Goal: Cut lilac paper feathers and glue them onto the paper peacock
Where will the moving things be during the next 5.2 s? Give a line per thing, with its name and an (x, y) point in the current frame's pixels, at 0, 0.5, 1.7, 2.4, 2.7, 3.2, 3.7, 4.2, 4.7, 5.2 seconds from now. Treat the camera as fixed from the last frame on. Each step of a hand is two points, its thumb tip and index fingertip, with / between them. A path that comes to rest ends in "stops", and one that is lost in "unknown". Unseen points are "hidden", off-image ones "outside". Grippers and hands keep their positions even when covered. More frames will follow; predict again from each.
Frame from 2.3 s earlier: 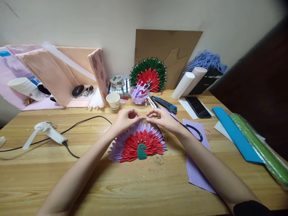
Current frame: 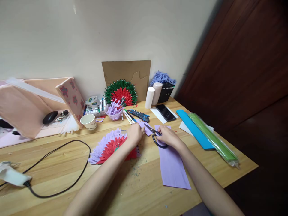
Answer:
black-handled scissors: (156, 134) (160, 123) (164, 123) (164, 124) (163, 126) (149, 131) (146, 133) stops
small folded lilac paper sheet: (144, 127) (143, 125) (146, 131) (144, 127) (142, 124) (125, 113) (131, 114) stops
left hand: (144, 127)/(141, 130) (139, 124)/(139, 125) (145, 122)/(150, 125) (145, 125)/(143, 124) (146, 123)/(144, 123) (134, 114)/(133, 115) (139, 118)/(138, 119) stops
right hand: (157, 136)/(157, 133) (157, 125)/(157, 126) (153, 125)/(160, 124) (153, 126)/(159, 125) (152, 126)/(157, 126) (158, 127)/(146, 139) (156, 131)/(143, 146) (155, 134)/(143, 146) (157, 133)/(141, 147) (158, 132)/(141, 146)

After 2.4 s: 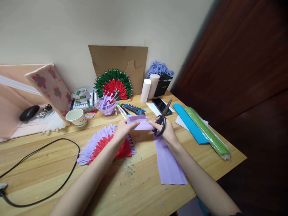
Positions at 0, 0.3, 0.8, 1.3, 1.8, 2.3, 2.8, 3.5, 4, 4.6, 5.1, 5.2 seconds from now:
black-handled scissors: (161, 121) (160, 123) (144, 129) (141, 131) (141, 133) (140, 133) (140, 133) (140, 135) (138, 137) (137, 137) stops
small folded lilac paper sheet: (139, 123) (137, 120) (118, 108) (124, 110) (125, 111) (124, 110) (124, 110) (123, 109) (127, 111) (127, 111) (132, 112) (133, 112)
left hand: (140, 121)/(138, 120) (141, 119)/(139, 119) (128, 110)/(126, 110) (133, 113)/(132, 115) (133, 113)/(132, 116) (133, 113)/(131, 114) (133, 114)/(131, 115) (129, 110)/(128, 112) (130, 112)/(129, 116) (129, 111)/(127, 118) (132, 112)/(127, 122) (132, 113)/(127, 122)
right hand: (149, 122)/(155, 120) (148, 122)/(154, 122) (154, 124)/(142, 136) (152, 129)/(138, 144) (151, 132)/(138, 144) (154, 131)/(135, 145) (155, 130)/(136, 144) (146, 136)/(140, 143) (149, 136)/(136, 146) (142, 140)/(138, 144) (146, 139)/(136, 147) (145, 140)/(137, 147)

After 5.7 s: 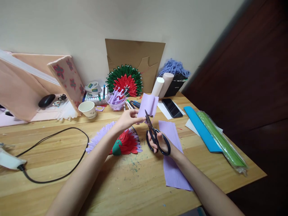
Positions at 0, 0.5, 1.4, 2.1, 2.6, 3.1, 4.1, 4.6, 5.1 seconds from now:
black-handled scissors: (153, 132) (151, 132) (154, 134) (153, 134) (151, 133) (150, 134) (150, 132) (151, 132) (157, 128)
small folded lilac paper sheet: (148, 106) (151, 112) (150, 118) (152, 122) (151, 121) (148, 123) (142, 124) (142, 126) (151, 133)
left hand: (147, 120)/(145, 117) (144, 114)/(141, 117) (140, 116)/(139, 118) (141, 120)/(141, 124) (142, 117)/(141, 120) (142, 121)/(141, 123) (141, 118)/(142, 120) stops
right hand: (160, 134)/(147, 139) (159, 135)/(148, 140) (167, 135)/(150, 146) (162, 136)/(148, 145) (160, 136)/(149, 143) (157, 137)/(146, 142) (151, 136)/(148, 139) (151, 135)/(149, 138) (161, 126)/(151, 132)

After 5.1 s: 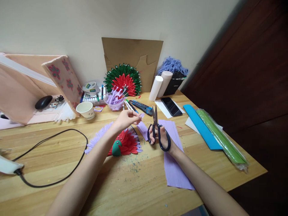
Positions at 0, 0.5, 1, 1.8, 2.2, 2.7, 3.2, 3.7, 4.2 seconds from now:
black-handled scissors: (157, 128) (160, 128) (165, 128) stops
lilac paper feather cutout: (141, 116) (146, 121) (153, 124) (155, 126) (153, 126) (153, 127) (153, 127) (154, 126) (149, 122)
left hand: (142, 118)/(141, 119) (146, 120)/(144, 122) (154, 124)/(153, 127) (156, 127)/(156, 127) (150, 125)/(150, 125) (155, 130)/(154, 132) (152, 128)/(152, 133) (154, 127)/(154, 131) (147, 122)/(148, 124)
right hand: (160, 126)/(150, 132) (160, 129)/(163, 127) (156, 127)/(154, 124) (157, 127)/(157, 127) (158, 128)/(157, 128) (156, 129)/(155, 128) (156, 129)/(154, 129) (155, 128)/(155, 128) (158, 124)/(160, 124)

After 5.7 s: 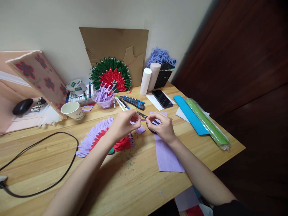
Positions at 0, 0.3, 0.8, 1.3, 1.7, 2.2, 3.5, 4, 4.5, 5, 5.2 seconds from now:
left hand: (139, 121)/(140, 121) (139, 120)/(139, 121) (144, 123)/(143, 123) (142, 122)/(142, 125) (144, 123)/(142, 123) (144, 123)/(147, 120) (139, 121)/(140, 122) (142, 123)/(144, 124) (143, 118)/(143, 120) stops
right hand: (149, 120)/(148, 120) (147, 120)/(145, 118) (146, 122)/(145, 123) (146, 124)/(142, 123) (145, 123)/(145, 123) (144, 122)/(145, 123) (149, 122)/(149, 122) (148, 123)/(147, 123) (148, 121)/(147, 120) (144, 120)/(144, 120) (144, 121)/(144, 120)

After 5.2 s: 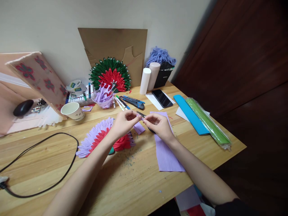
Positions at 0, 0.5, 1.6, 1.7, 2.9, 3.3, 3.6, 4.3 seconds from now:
left hand: (142, 117)/(141, 119) (143, 116)/(141, 119) (135, 108)/(136, 117) (135, 108)/(136, 117) (140, 114)/(139, 119) (140, 114)/(138, 118) (140, 114)/(138, 118) (140, 121)/(142, 119)

